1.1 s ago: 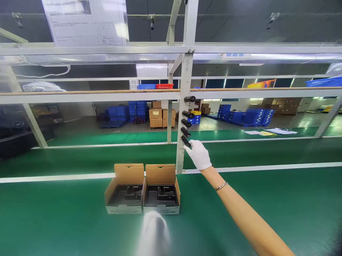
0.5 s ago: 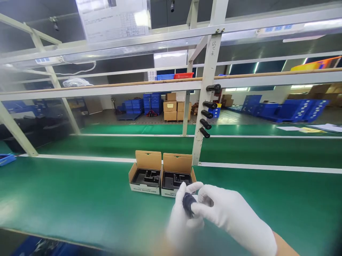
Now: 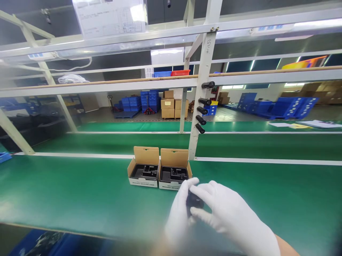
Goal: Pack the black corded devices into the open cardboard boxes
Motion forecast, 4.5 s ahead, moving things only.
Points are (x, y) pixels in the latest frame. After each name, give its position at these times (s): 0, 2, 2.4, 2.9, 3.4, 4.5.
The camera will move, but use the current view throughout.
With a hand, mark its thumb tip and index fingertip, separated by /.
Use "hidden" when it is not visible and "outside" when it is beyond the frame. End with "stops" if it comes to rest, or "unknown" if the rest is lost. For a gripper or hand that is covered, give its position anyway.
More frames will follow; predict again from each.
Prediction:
black corded device: (193, 202) (177, 180) (172, 163) (179, 167) (177, 176) (232, 169)
left hand: (189, 183)/(197, 182) (156, 187)/(161, 194) (164, 159)/(165, 165) (180, 168)/(181, 163) (176, 183)/(173, 182) (127, 171)/(131, 169)
right hand: (193, 206)/(190, 195) (185, 172)/(183, 173) (171, 160)/(167, 154) (181, 162)/(176, 159) (184, 180)/(182, 177) (181, 189)/(181, 180)

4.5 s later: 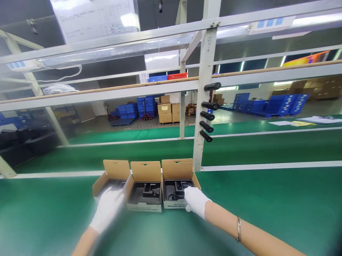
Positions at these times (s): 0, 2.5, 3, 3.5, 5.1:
open cardboard box with black tray: (179, 188) (249, 175) stops
open cardboard box with black tray: (112, 184) (175, 182) stops
black corded device: hidden hidden (198, 213) (199, 205) (251, 211)
small black plastic cap: hidden hidden (208, 137) (220, 199) hidden

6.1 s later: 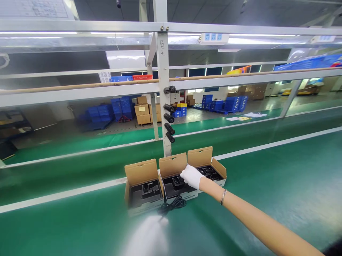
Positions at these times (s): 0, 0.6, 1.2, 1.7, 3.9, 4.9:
black corded device: (179, 186) (181, 170) (184, 186) (184, 186) (180, 188) (180, 188)
left hand: (158, 217)/(167, 219) (175, 164)/(178, 163) (186, 190)/(183, 185) (183, 196)/(180, 191) unknown
right hand: (187, 179)/(186, 180) (179, 168)/(180, 167) (187, 184)/(185, 183) (190, 188)/(190, 187) unknown

